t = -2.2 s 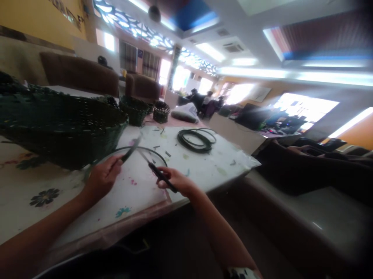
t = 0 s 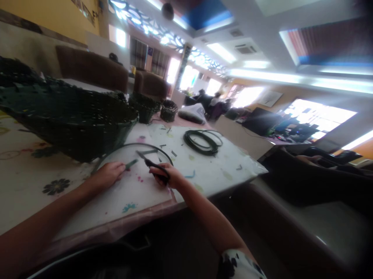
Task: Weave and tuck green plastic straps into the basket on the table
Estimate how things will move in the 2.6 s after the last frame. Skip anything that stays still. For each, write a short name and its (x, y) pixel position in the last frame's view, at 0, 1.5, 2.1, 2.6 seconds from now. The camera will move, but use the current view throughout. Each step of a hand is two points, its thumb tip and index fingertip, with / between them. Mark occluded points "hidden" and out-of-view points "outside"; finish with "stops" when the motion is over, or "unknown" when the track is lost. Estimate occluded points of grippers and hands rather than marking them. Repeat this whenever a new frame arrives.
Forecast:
black-handled scissors: (153, 167) (155, 173) (171, 155) (181, 155)
long curved green strap: hidden (151, 135) (145, 143) (162, 135)
short green strap piece: hidden (142, 156) (138, 166) (154, 141)
right hand: (150, 167)/(153, 172) (150, 178)/(151, 175) (166, 161)/(171, 154) (183, 153)/(185, 153)

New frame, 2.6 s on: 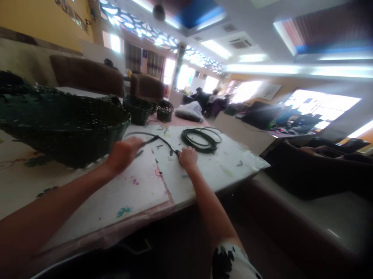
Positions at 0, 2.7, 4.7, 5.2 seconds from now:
large green woven basket: (65, 126) (39, 138) (46, 123) outside
long curved green strap: (153, 136) (153, 127) stops
short green strap piece: (147, 142) (136, 131) (119, 72) (101, 102)
left hand: (142, 144)/(143, 144) outside unknown
right hand: (180, 152)/(182, 153) (138, 138)/(138, 138) (119, 76)/(119, 91) (87, 102)/(62, 98)

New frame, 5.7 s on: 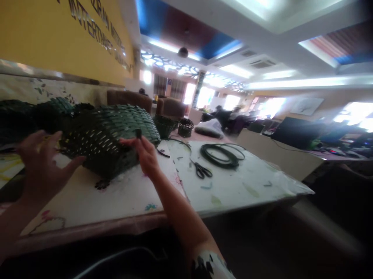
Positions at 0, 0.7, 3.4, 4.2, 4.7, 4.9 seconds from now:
large green woven basket: (110, 139) (117, 137) (120, 137) (119, 136) (119, 134) (121, 133)
short green strap piece: (139, 135) (142, 140) (141, 144) (138, 140) (141, 137) (142, 136)
right hand: (136, 136)/(131, 146) (143, 140)/(139, 141) (141, 145)/(141, 150) (139, 142)/(140, 148) (142, 139)/(140, 139) (141, 140)/(139, 137)

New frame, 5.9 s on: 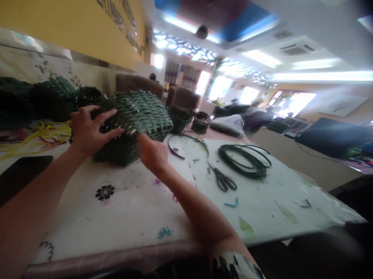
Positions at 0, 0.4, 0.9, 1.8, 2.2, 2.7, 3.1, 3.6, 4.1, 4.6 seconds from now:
left hand: (122, 129)/(112, 111) (121, 129)/(113, 112) (122, 128)/(113, 113) (120, 128)/(112, 115) (125, 132)/(115, 116) (125, 131)/(115, 117) (126, 132)/(115, 116) stops
right hand: (141, 145)/(139, 143) (138, 145)/(146, 150) (138, 146)/(144, 151) (134, 142)/(141, 146) (140, 140)/(145, 145) (135, 135)/(143, 142) (141, 139)/(144, 144) stops

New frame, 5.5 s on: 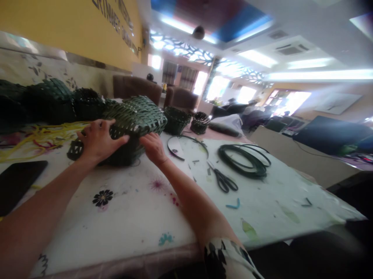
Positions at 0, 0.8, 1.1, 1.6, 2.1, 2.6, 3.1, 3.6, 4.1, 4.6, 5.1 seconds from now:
left hand: (127, 135)/(112, 121) (127, 134)/(113, 121) (127, 134)/(114, 122) (128, 135)/(113, 122) (129, 138)/(115, 121) (129, 139)/(114, 121) (130, 140)/(115, 121) (129, 139)/(114, 120) (125, 141)/(110, 122) (125, 147)/(121, 140) (125, 151)/(123, 151)
right hand: (143, 140)/(140, 145) (140, 139)/(144, 142) (137, 140)/(142, 143) (141, 138)/(144, 143) (140, 138)/(141, 142) (153, 141)/(156, 146) (150, 138)/(155, 144) (155, 136)/(157, 138) (158, 138)/(157, 125) (151, 137)/(150, 128) (141, 139)/(147, 137)

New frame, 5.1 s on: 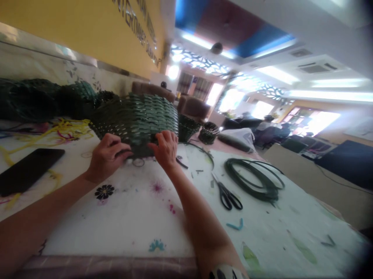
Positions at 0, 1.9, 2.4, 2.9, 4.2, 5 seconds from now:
large green woven basket: (138, 124) (142, 134) (141, 134) (141, 133) (142, 125) (142, 127)
right hand: (148, 141)/(154, 140) (169, 123)/(179, 117) (168, 126)/(177, 118) (165, 124)/(175, 115) (118, 143)/(117, 142) (118, 137)/(118, 136)

